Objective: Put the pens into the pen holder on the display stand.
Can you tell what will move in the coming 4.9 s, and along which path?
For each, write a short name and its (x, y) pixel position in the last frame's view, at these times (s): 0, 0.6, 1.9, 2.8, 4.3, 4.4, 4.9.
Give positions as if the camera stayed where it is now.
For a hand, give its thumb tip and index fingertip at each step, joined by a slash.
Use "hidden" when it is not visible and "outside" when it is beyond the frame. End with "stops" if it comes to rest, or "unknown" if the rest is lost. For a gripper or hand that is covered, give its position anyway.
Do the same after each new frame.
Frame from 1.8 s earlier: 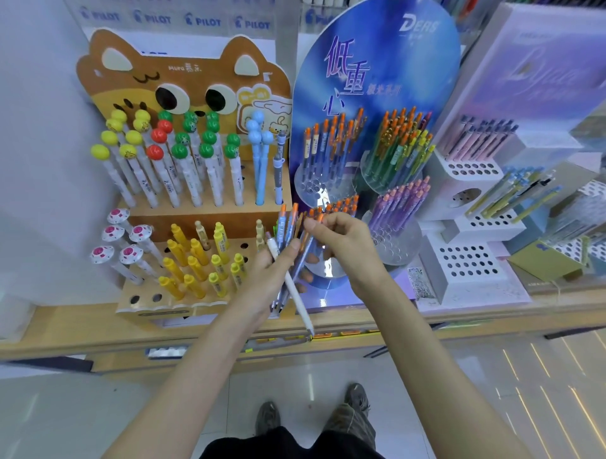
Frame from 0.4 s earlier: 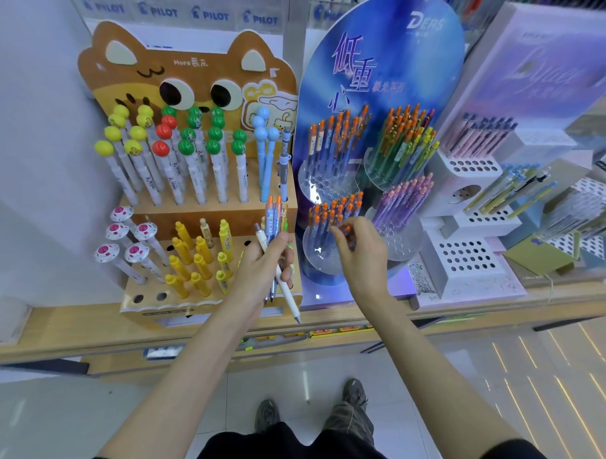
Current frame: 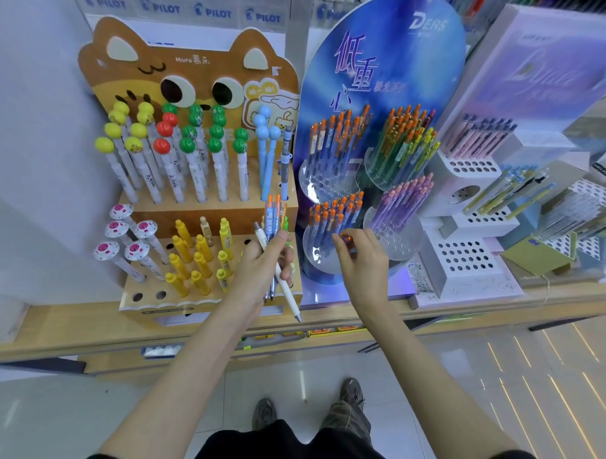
white pen: (278, 274) (277, 272) (284, 276) (272, 272) (257, 278) (258, 278) (262, 276)
blue pen with orange top: (276, 235) (274, 234) (289, 240) (357, 205) (328, 236) (327, 238) hidden
blue pen with orange top: (269, 235) (268, 234) (284, 239) (278, 234) (271, 246) (272, 244) (281, 248)
left hand: (284, 230)/(291, 241) (284, 229)/(291, 239) (296, 232)/(310, 239) (283, 220)/(303, 229) (276, 228)/(284, 247) (278, 228)/(286, 248) (289, 232)/(291, 255)
right hand: (336, 236)/(341, 239) (328, 226)/(337, 237) (303, 212)/(304, 227) (377, 185)/(369, 186) (329, 235)/(328, 218) (329, 234)/(330, 227) (323, 233)/(321, 205)

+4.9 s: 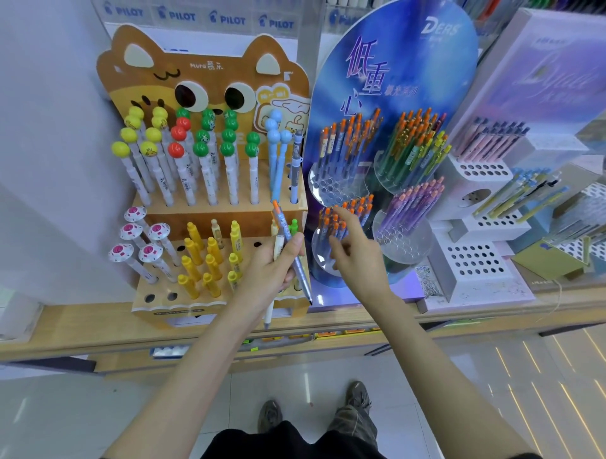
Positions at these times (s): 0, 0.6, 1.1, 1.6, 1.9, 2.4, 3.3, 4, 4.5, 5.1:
white pen: (273, 279) (301, 282) (300, 278) (301, 271) (298, 271) (302, 270) (422, 256) outside outside outside
blue pen with orange top: (292, 252) (366, 235) (357, 242) (356, 243) (352, 247) (345, 242) hidden hidden hidden hidden
left hand: (301, 236)/(301, 258) (334, 241)/(330, 249) (308, 235)/(306, 246) (305, 236)/(314, 243) (302, 236)/(313, 242) (308, 234)/(319, 241) (434, 266)/(416, 256) outside (599, 211)/(578, 197) (604, 192)/(578, 189)
right hand: (333, 237)/(331, 208) (370, 208)/(366, 209) (371, 224)/(365, 225) (359, 235)/(354, 230) (354, 243)/(350, 238) (344, 233)/(352, 235) (433, 247)/(435, 249) outside outside outside

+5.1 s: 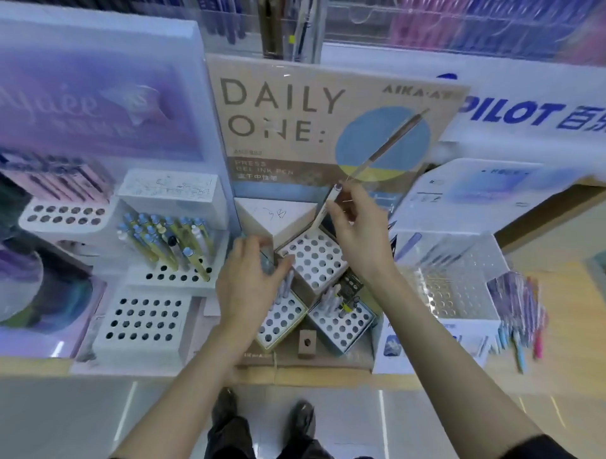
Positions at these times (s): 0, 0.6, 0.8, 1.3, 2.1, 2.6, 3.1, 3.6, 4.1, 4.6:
white pen: (325, 210) (312, 207) (318, 208) (312, 210) (311, 218) (312, 214) (312, 217) (311, 217) (318, 219) (310, 216)
left hand: (292, 255)/(269, 245) (315, 289)/(297, 270) (312, 296)/(296, 272) (313, 290)/(298, 270) (314, 290)/(297, 273) (294, 234)/(291, 218) (293, 249)/(276, 210) (286, 260)/(275, 226) (288, 259)/(277, 221) (287, 257)/(276, 220)
right hand: (330, 200)/(331, 190) (315, 194)/(314, 186) (323, 197)/(321, 189) (315, 199)/(313, 196) (311, 211)/(317, 211) (320, 211)/(327, 197) (318, 198)/(315, 202) (318, 196)/(314, 198) (330, 201)/(328, 197) (318, 199)/(318, 200)

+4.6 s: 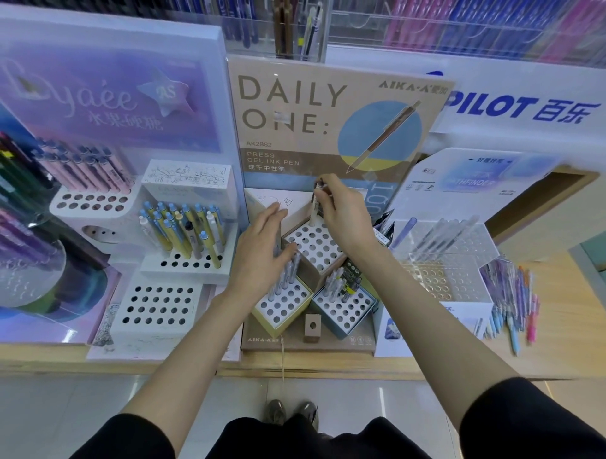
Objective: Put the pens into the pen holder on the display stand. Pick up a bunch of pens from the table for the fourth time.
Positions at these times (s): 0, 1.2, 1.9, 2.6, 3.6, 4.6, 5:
bunch of assorted pens: (496, 290) (496, 290) (496, 290) (496, 290) (496, 290) (496, 290) (487, 278)
left hand: (294, 242)/(284, 208) (498, 328)/(497, 312) (490, 250)/(467, 245) (481, 273)/(478, 272) (516, 284)/(460, 259) (521, 286)/(459, 266) (508, 283)/(465, 266)
right hand: (323, 187)/(322, 188) (549, 346)/(543, 336) (558, 316)/(553, 310) (537, 302)/(534, 296) (540, 293)/(534, 298) (536, 295)/(529, 281) (542, 296)/(532, 283)

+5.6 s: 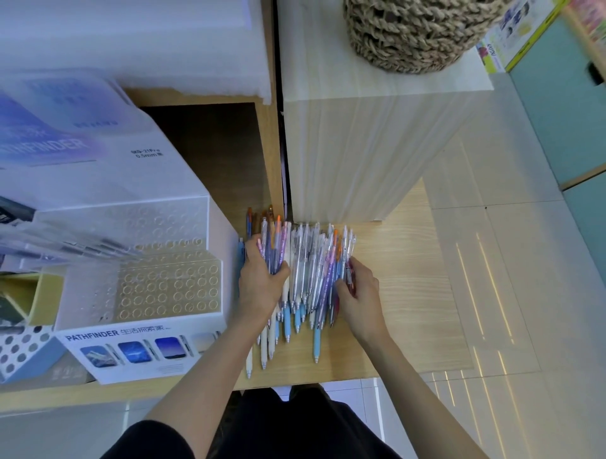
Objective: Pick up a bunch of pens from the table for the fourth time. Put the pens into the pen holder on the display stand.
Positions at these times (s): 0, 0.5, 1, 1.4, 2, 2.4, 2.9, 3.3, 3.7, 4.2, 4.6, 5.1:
bunch of assorted pens: (271, 262) (264, 267) (273, 270) (274, 274) (210, 303) outside hidden hidden hidden hidden hidden hidden
pink pen: (349, 279) (350, 301) (372, 267) (363, 268) (325, 304) (206, 317) outside hidden hidden hidden hidden hidden
clear white pen: hidden hidden (347, 264) (347, 265) (303, 262) (193, 238) outside hidden hidden hidden hidden hidden
left hand: (285, 261)/(264, 236) (280, 271)/(260, 254) (291, 277)/(271, 265) (293, 277)/(271, 259) (268, 281)/(251, 258) (202, 267)/(165, 235) outside unknown
right hand: (340, 279)/(337, 267) (342, 274)/(353, 254) (368, 247)/(366, 249) (345, 258)/(353, 273) (300, 259)/(305, 268) (183, 239)/(183, 261) outside unknown

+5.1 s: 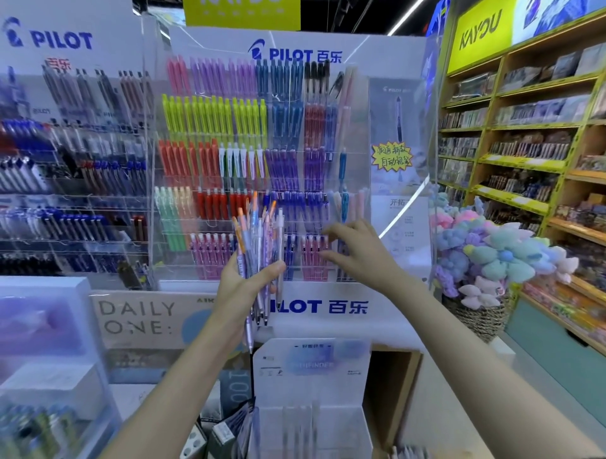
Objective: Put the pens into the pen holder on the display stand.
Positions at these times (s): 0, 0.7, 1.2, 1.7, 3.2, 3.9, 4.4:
bunch of assorted pens: (257, 256) (234, 301) (115, 355) (31, 436) outside outside outside
clear white pen: (280, 256) (258, 295) (159, 355) outside hidden hidden hidden
purple pen with pink top: hidden hidden hidden (40, 443) outside outside outside
left hand: (284, 264)/(268, 248) (264, 308)/(249, 289) (146, 369)/(131, 352) (48, 453)/(51, 421) outside outside outside
right hand: (319, 248)/(321, 230) (257, 281)/(260, 270) (163, 333)/(173, 319) outside/(85, 434) outside (27, 456)/(7, 452) outside

